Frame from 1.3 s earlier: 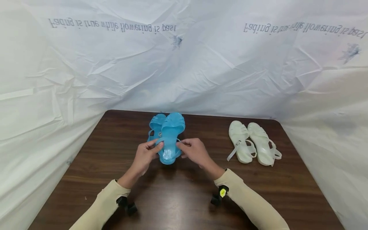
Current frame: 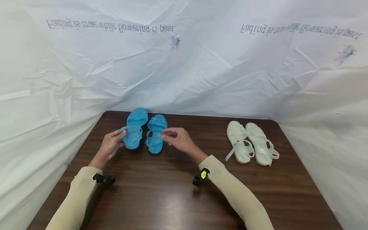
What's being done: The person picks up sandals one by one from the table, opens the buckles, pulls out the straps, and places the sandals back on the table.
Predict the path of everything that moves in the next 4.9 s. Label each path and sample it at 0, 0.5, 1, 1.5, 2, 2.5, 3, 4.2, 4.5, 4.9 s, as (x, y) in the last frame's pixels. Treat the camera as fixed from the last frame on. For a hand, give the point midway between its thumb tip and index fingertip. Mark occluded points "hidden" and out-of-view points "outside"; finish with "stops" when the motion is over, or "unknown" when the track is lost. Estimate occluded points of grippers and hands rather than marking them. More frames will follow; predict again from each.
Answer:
left hand: (125, 130) (126, 133) (126, 133) (138, 131) (168, 135) (196, 136) (225, 140) (240, 143) (240, 143) (236, 141)
right hand: (161, 135) (173, 137) (180, 140) (193, 137) (219, 131) (244, 134) (249, 140) (247, 141) (248, 142) (246, 137)

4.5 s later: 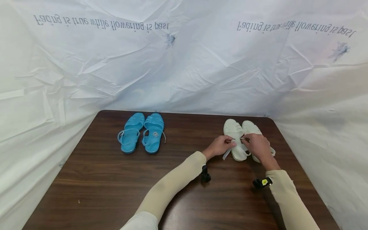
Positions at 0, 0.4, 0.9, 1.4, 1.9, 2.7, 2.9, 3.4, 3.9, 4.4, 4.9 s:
white sandal: (236, 139) (234, 139) (222, 136) (202, 140) (191, 154) (185, 164) stops
left hand: (237, 142) (234, 140) (220, 137) (200, 141) (187, 153) (181, 167) (181, 168) (177, 172) (175, 179) (174, 177) (176, 174)
right hand: (245, 140) (243, 136) (231, 132) (210, 135) (198, 150) (191, 167) (191, 168) (183, 165) (177, 171) stops

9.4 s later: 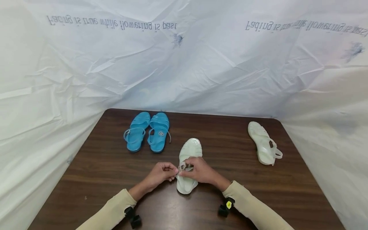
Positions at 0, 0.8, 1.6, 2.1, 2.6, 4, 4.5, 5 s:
right hand: (181, 175) (181, 174) (180, 168) (182, 161) (184, 170) (191, 170) (185, 165) (179, 168)

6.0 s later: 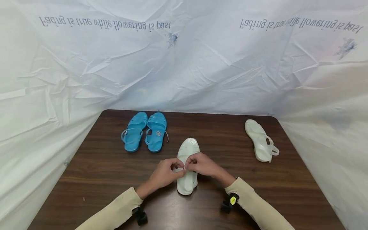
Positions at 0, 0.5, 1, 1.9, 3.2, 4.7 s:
left hand: (186, 172) (187, 171) (185, 172) (183, 174) (181, 174) (179, 172)

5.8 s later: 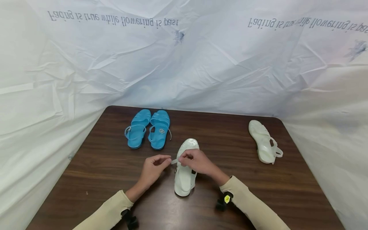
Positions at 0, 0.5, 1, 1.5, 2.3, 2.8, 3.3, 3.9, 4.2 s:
white sandal: (186, 167) (186, 167) (186, 167) (187, 167) (188, 166) (187, 167) (187, 166) (192, 155) (199, 149)
left hand: (171, 159) (178, 165) (179, 171) (182, 171) (183, 170) (183, 169) (182, 170) (188, 160) (194, 154)
right hand: (180, 162) (181, 159) (194, 163) (192, 176) (194, 174) (192, 174) (192, 173) (202, 160) (225, 147)

